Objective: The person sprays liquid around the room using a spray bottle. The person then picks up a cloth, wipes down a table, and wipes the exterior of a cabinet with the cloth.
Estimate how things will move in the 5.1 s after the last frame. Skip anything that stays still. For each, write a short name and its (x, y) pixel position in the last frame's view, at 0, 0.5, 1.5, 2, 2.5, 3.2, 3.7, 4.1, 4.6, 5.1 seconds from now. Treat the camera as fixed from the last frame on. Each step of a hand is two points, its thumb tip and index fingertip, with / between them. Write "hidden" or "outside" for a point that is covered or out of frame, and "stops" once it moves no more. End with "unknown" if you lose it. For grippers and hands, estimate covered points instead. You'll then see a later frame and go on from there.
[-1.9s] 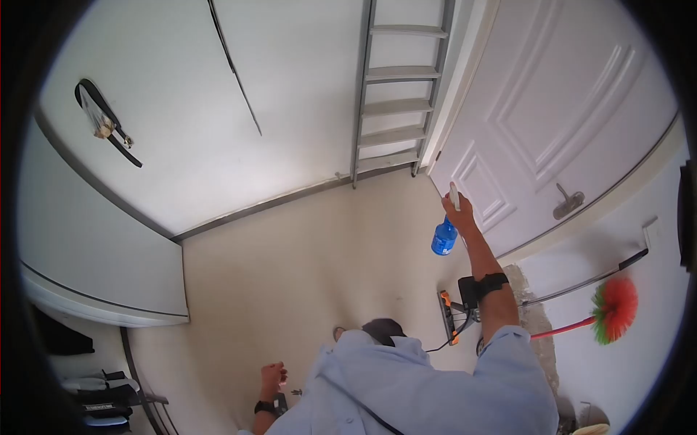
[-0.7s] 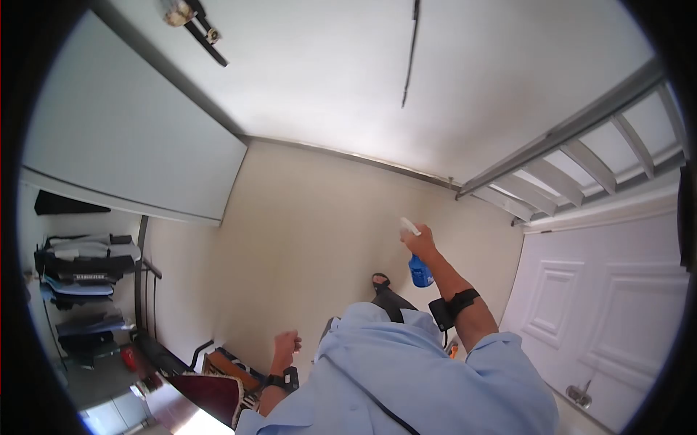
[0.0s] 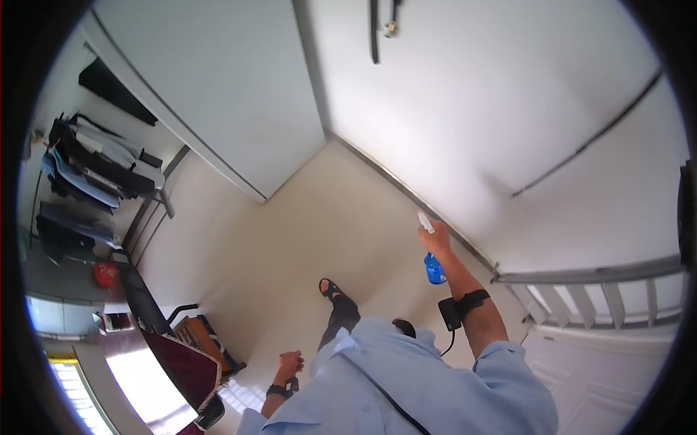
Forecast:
blue spray bottle: (435, 264) (377, 200) (329, 63) (322, 44) (344, 67) (268, 171) (182, 188) (157, 169) (142, 146) (138, 135)
left hand: (300, 351)/(301, 355) (247, 296)/(250, 300) (252, 247)/(258, 253) (251, 242)/(258, 249) (258, 258)/(266, 264) (221, 300)/(227, 303) (236, 322)/(239, 324) (180, 281)/(183, 279) (147, 247)/(152, 247) (119, 225)/(124, 228)
right hand: (423, 228)/(425, 233) (359, 166)/(364, 170) (315, 45)/(317, 49) (306, 28)/(306, 23) (325, 52)/(325, 52) (249, 159)/(254, 159) (172, 180)/(174, 176) (150, 164)/(151, 158) (137, 140)/(141, 134) (136, 127)/(140, 122)

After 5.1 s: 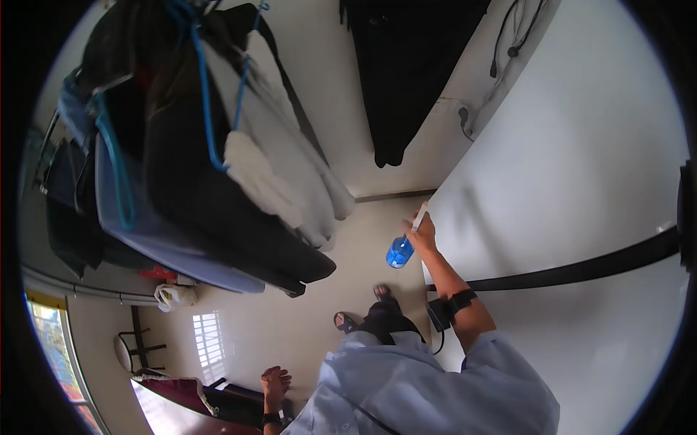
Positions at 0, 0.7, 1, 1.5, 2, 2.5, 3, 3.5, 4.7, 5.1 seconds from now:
blue spray bottle: (402, 249) (406, 193) (413, 190) (410, 189) (405, 208) (411, 231) (324, 305) (246, 306) (165, 290) (125, 287)
right hand: (404, 222)/(416, 215) (418, 173)/(422, 180) (426, 170)/(428, 175) (421, 170)/(422, 176) (414, 183)/(416, 184) (398, 206)/(409, 200) (309, 307)/(292, 298) (222, 293)/(228, 291) (158, 290)/(158, 286) (116, 277)/(118, 275)

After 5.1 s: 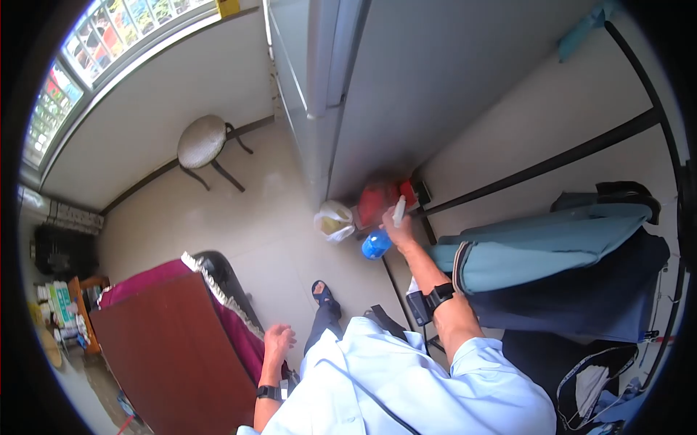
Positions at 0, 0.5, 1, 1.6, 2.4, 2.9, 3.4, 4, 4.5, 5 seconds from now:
blue spray bottle: (379, 241) (488, 248) (488, 181) (482, 166) (484, 152) (470, 183) (467, 190) (467, 224) (401, 256) (251, 179)
left hand: (288, 332)/(289, 328) (287, 310)/(289, 308) (313, 294)/(312, 293) (319, 304)/(318, 302) (333, 311)/(329, 311) (335, 309)/(331, 309) (332, 313)/(329, 314) (297, 301)/(296, 302) (201, 257)/(203, 254) (181, 247)/(184, 245)
right hand: (385, 213)/(387, 211) (492, 221)/(492, 215) (485, 152)/(483, 156) (480, 136)/(479, 141) (481, 126)/(480, 128) (464, 156)/(464, 160) (459, 167)/(461, 169) (474, 204)/(474, 206) (391, 255)/(392, 250) (245, 168)/(243, 159)

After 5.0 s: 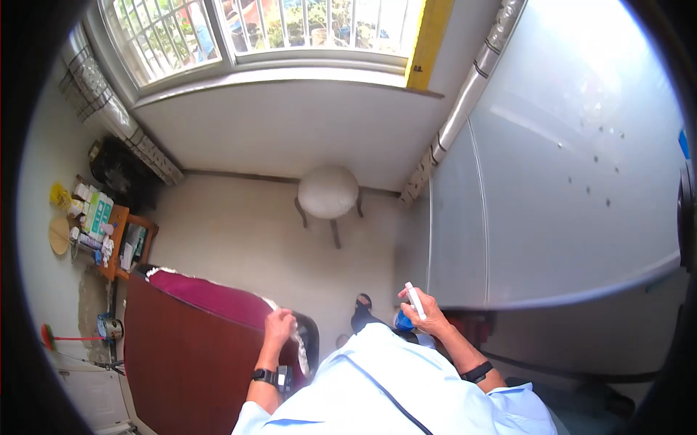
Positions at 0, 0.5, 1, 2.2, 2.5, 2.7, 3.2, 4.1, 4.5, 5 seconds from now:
blue spray bottle: (406, 319) (419, 265) (383, 207) (415, 227) (409, 226) (401, 223) (408, 194) (412, 210) (409, 193) (435, 167)
leaf-patterned curtain: (467, 96) (467, 96) (467, 96) (505, 112) (493, 107) (473, 101) (388, 40) (439, 25) (436, 27) (412, 30)
left hand: (290, 316)/(292, 313) (282, 304)/(283, 306) (278, 160)/(280, 162) (517, 138)/(522, 140) (500, 136)/(504, 139) (480, 134)/(485, 136) (355, 100)/(360, 101) (443, 96)/(450, 96) (445, 90)/(445, 92) (400, 56)/(399, 57)
right hand: (405, 306)/(405, 295) (420, 256)/(420, 250) (392, 196)/(397, 195) (421, 222)/(427, 226) (417, 221)/(424, 225) (408, 218)/(421, 220) (421, 181)/(423, 182) (420, 197)/(424, 199) (418, 183)/(424, 185) (447, 154)/(449, 156)

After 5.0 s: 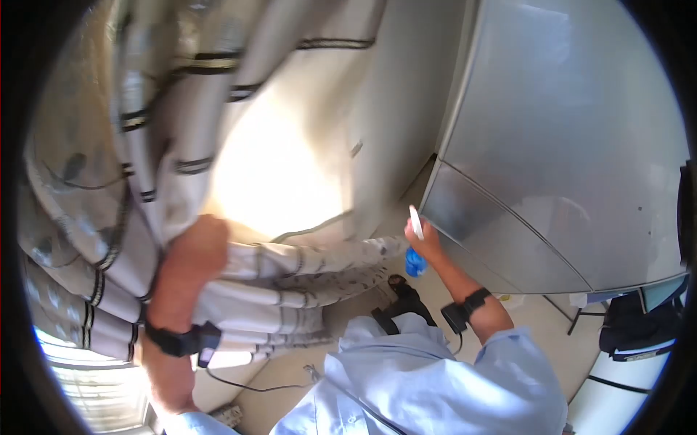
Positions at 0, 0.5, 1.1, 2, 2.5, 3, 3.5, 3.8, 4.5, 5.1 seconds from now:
blue spray bottle: (415, 258) (417, 239) (421, 225) (409, 257) (408, 276) (404, 288) (400, 291) (416, 310) (452, 342) (381, 322)
leaf-patterned curtain: (174, 174) (175, 299) (197, 264) (200, 272) (200, 276) (202, 281) (184, 276) (194, 210) (393, 183) (393, 183)
left hand: (220, 241)/(220, 243) (138, 370)/(134, 360) (151, 348)/(148, 337) (154, 348)/(149, 334) (153, 348)/(148, 335) (151, 344)/(148, 336) (157, 343)/(158, 327) (258, 281)/(273, 260) (316, 383)/(314, 374) outside
right hand: (408, 227)/(410, 223) (418, 202)/(421, 204) (428, 197)/(431, 198) (416, 218)/(419, 224) (405, 238)/(409, 244) (405, 250)/(407, 254) (395, 253)/(396, 258) (391, 290)/(392, 280) (433, 328)/(435, 318) (362, 325)/(354, 317)

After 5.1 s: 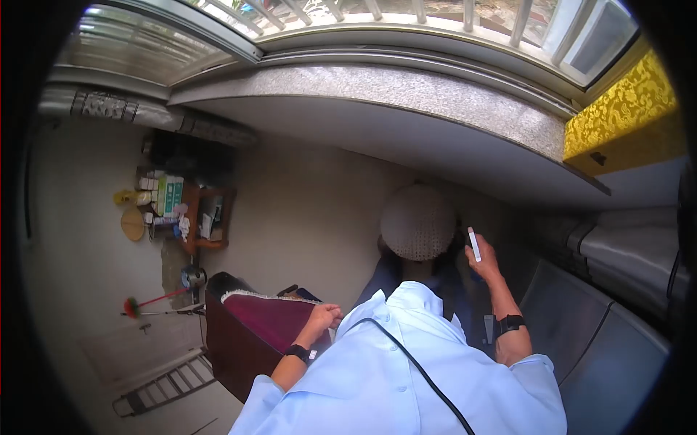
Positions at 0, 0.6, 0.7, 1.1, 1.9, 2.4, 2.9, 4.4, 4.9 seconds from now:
blue spray bottle: (477, 266) (484, 303) (483, 304) (464, 284) (334, 183) (287, 175) (234, 164) (206, 146) (198, 130)
leaf-patterned curtain: (153, 114) (153, 114) (153, 114) (153, 114) (153, 114) (153, 114) (153, 114) (143, 101) (118, 119)
left hand: (339, 311)/(340, 309) (337, 335)/(339, 331) (331, 337)/(334, 333) (311, 346)/(315, 341) (280, 316)/(285, 318) (257, 283)/(261, 282) (216, 258)/(221, 258) (155, 111)/(157, 109) (141, 107)/(142, 105)
right hand: (469, 248)/(473, 236) (493, 272)/(493, 271) (488, 270)/(488, 269) (460, 248)/(464, 248) (309, 166)/(315, 164) (268, 165)/(273, 162) (223, 158)/(228, 154) (206, 136)/(210, 133) (196, 131)/(199, 127)

